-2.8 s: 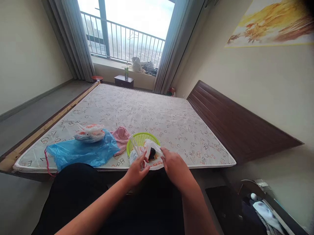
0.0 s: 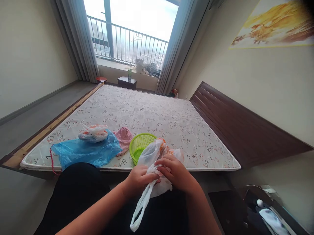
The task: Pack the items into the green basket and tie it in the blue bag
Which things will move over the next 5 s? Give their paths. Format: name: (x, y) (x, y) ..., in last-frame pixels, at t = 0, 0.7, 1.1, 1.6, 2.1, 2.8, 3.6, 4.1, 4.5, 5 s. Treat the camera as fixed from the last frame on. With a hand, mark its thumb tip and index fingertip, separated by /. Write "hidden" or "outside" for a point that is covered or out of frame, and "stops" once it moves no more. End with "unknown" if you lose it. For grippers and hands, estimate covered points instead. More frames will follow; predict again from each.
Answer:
white plastic bag with orange print and dark brown contents: (157, 166) (150, 157) (152, 154) (152, 153) (150, 152) (147, 159) (145, 158) (144, 158) (145, 158) (150, 149)
left hand: (158, 182)/(158, 181) (146, 152)/(144, 152) (148, 153)/(147, 151) (146, 151)/(145, 151) (147, 154)/(148, 153) (148, 158)/(146, 161) (148, 161)/(153, 157) (147, 159)/(152, 156) (149, 163)/(152, 161) (133, 150)/(136, 151)
right hand: (158, 168)/(153, 166) (158, 146)/(157, 150) (148, 152)/(150, 150) (144, 159)/(142, 161) (148, 155)/(147, 151) (148, 155)/(148, 154) (147, 157)/(144, 157) (148, 157)/(150, 152) (152, 154)/(154, 152) (169, 142)/(173, 143)

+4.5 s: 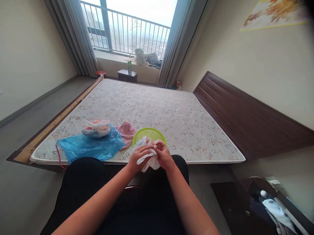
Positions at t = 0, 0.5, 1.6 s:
white plastic bag with orange print and dark brown contents: (148, 152) (153, 142) (146, 145)
left hand: (152, 157)/(155, 154) (135, 144)/(138, 145) (137, 150)/(138, 145)
right hand: (154, 147)/(156, 145) (172, 135)/(176, 136) (154, 145)/(152, 141)

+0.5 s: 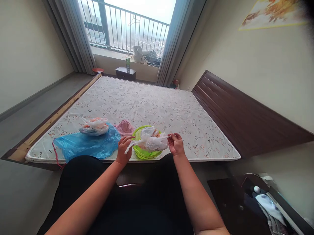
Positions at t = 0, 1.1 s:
white plastic bag with orange print and dark brown contents: (152, 141) (145, 144)
right hand: (171, 134)/(175, 135) (153, 143)/(151, 140)

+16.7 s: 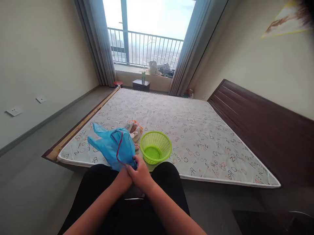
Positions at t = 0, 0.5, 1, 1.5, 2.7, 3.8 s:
blue plastic bag with red drawstring: (117, 148) (149, 163) (160, 157) (169, 156) (158, 165) (160, 152)
right hand: (129, 165)/(131, 158) (157, 161)/(159, 169) (188, 155)/(183, 157) (190, 156)/(193, 149) (176, 158)/(173, 156) (171, 155)/(170, 153)

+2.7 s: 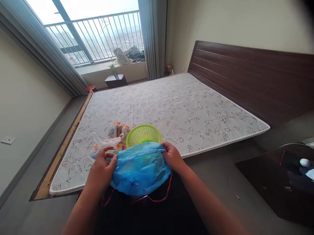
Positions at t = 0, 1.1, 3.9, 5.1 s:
blue plastic bag with red drawstring: (141, 168) (148, 147) (139, 173) (145, 167)
green plastic basket: (144, 137) (144, 137) (137, 176) (136, 172)
left hand: (118, 156)/(113, 150) (132, 154)/(137, 150) (125, 160)/(122, 156) (124, 156)/(129, 154)
right hand: (160, 151)/(157, 149) (159, 146)/(157, 145) (152, 145)/(152, 145) (143, 172)/(140, 164)

